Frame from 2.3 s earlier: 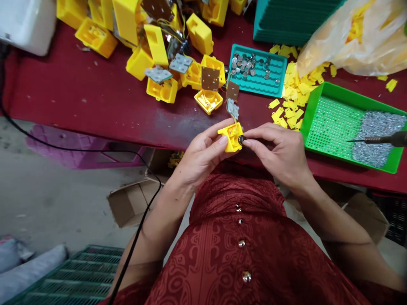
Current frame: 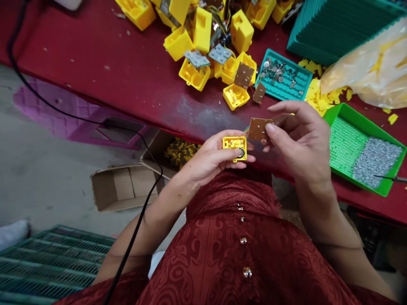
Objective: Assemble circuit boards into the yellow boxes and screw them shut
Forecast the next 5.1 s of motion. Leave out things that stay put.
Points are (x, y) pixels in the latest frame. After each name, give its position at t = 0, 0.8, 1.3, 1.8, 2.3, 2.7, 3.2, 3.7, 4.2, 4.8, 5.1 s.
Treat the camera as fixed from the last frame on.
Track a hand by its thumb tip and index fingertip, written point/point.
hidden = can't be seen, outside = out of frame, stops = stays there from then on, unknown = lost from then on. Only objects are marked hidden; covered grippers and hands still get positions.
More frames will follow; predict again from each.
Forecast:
yellow plastic box: (235, 148) (234, 148) (227, 143) (227, 142) (239, 147) (245, 154) (253, 156) (257, 157) stops
wired circuit board with grey button pad: (260, 130) (253, 128) (244, 130) (235, 149) (244, 160) (250, 155) (259, 158) (263, 161) (263, 162) (261, 160) (261, 159)
left hand: (247, 153)/(244, 135) (243, 153)/(246, 137) (236, 149)/(236, 131) (221, 130)/(237, 129) (248, 156)/(248, 136) (252, 164)/(256, 142) (268, 173)/(266, 146) (268, 173)/(268, 145) (268, 172)/(268, 145) (266, 173)/(267, 145) (268, 172)/(270, 148)
right hand: (260, 127)/(265, 114) (260, 135)/(260, 118) (247, 128)/(247, 129) (241, 150)/(235, 149) (254, 161)/(244, 161) (258, 154)/(253, 155) (266, 157)/(264, 159) (273, 158)/(268, 162) (271, 159)/(268, 164) (269, 157)/(264, 163) (268, 154)/(264, 160)

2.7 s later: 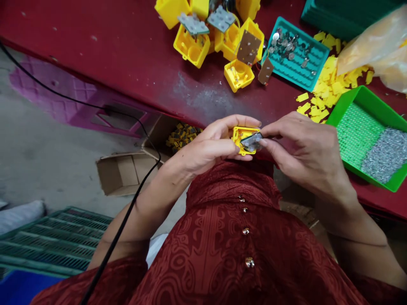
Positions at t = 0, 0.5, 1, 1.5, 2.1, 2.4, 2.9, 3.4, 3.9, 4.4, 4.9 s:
yellow plastic box: (245, 140) (254, 142) (258, 143) (260, 143) (259, 142) (258, 141) (257, 141) (256, 138) (257, 136) (258, 136) (259, 134)
wired circuit board with grey button pad: (251, 141) (260, 144) (264, 148) (265, 149) (263, 147) (262, 147) (258, 141) (258, 139) (258, 138) (263, 139) (265, 138)
left hand: (252, 150)/(258, 127) (269, 161)/(269, 132) (270, 161)/(272, 131) (269, 160)/(271, 131) (267, 161)/(270, 132) (269, 160)/(274, 134) (268, 144)/(267, 131) (268, 140)/(263, 123) (268, 153)/(264, 123) (267, 154)/(266, 123) (267, 151)/(265, 121)
right hand: (260, 141)/(254, 141) (269, 144)/(266, 145) (276, 144)/(270, 148) (273, 145)/(270, 151) (271, 144)/(266, 151) (270, 140)/(266, 148) (269, 137)/(259, 135) (272, 138)/(261, 142) (271, 137)/(260, 132) (272, 141)/(266, 136) (277, 138)/(268, 136)

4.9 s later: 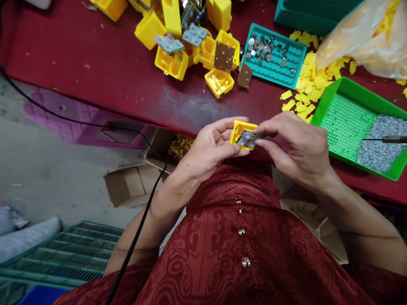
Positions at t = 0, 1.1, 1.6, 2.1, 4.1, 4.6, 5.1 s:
yellow plastic box: (243, 136) (244, 132) (245, 131) (245, 130) (278, 133) (267, 133) (264, 131)
wired circuit board with grey button pad: (247, 140) (249, 135) (250, 135) (249, 136) (278, 134) (269, 135) (266, 135)
left hand: (251, 151)/(249, 123) (247, 144)/(250, 118) (251, 149)/(251, 117) (257, 140)/(252, 117) (285, 136)/(280, 121) (272, 134)/(270, 121) (265, 132)/(265, 118)
right hand: (258, 138)/(250, 137) (260, 135)/(255, 130) (262, 134)/(255, 133) (259, 135)/(250, 135) unknown

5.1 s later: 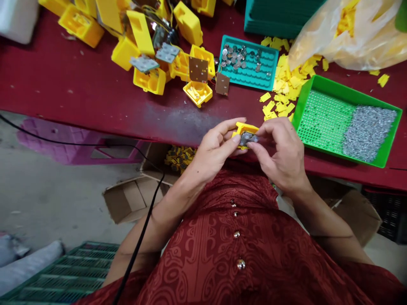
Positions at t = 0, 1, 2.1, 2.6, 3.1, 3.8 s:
yellow plastic box: (245, 136) (244, 138) (245, 143) (266, 137) (269, 135) (274, 136)
wired circuit board with grey button pad: (248, 139) (247, 142) (245, 144) (266, 137) (269, 135) (275, 136)
grey electric screwdriver: (390, 134) (390, 134) (390, 134) (390, 134) outside outside
left hand: (245, 136)/(247, 122) (252, 155)/(251, 124) (251, 143)/(252, 128) (272, 139)/(271, 125) (284, 137)/(276, 123) (289, 138)/(280, 125)
right hand: (252, 142)/(255, 139) (256, 140)/(248, 139) (256, 144)/(250, 145) unknown

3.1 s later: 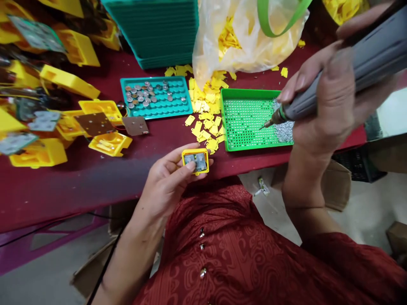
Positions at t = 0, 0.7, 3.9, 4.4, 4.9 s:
yellow plastic box: (195, 162) (203, 160) (222, 171) (208, 161) (156, 171)
wired circuit board with grey button pad: (196, 162) (203, 160) (223, 171) (209, 163) (151, 171)
grey electric screwdriver: (353, 70) (343, 94) hidden (332, 151) (317, 125)
left hand: (207, 161)/(202, 145) (213, 159)/(208, 145) (225, 176)/(233, 162) (206, 168)/(217, 147) (170, 175)/(173, 151)
right hand: (331, 55)/(343, 33) (303, 89)/(309, 86) unknown

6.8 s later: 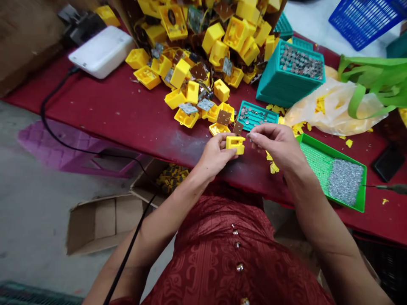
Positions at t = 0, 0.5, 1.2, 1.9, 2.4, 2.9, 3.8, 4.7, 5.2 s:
yellow plastic box: (235, 145) (233, 148) (233, 145) (238, 153) (243, 171) (236, 157) (241, 155) (251, 171) (261, 193)
left hand: (238, 151)/(235, 137) (239, 154)/(235, 139) (236, 151)/(233, 136) (241, 159)/(244, 145) (244, 178)/(253, 169) (238, 162)/(239, 149) (243, 158)/(244, 145) (255, 174)/(253, 158) (269, 192)/(266, 180)
right hand: (245, 137)/(247, 139) (237, 146)/(235, 146) (254, 131)/(249, 129) (242, 148)/(234, 149) (242, 162)/(243, 165) (261, 136)/(257, 138) (246, 155)/(247, 154) (256, 166)/(259, 159) unknown

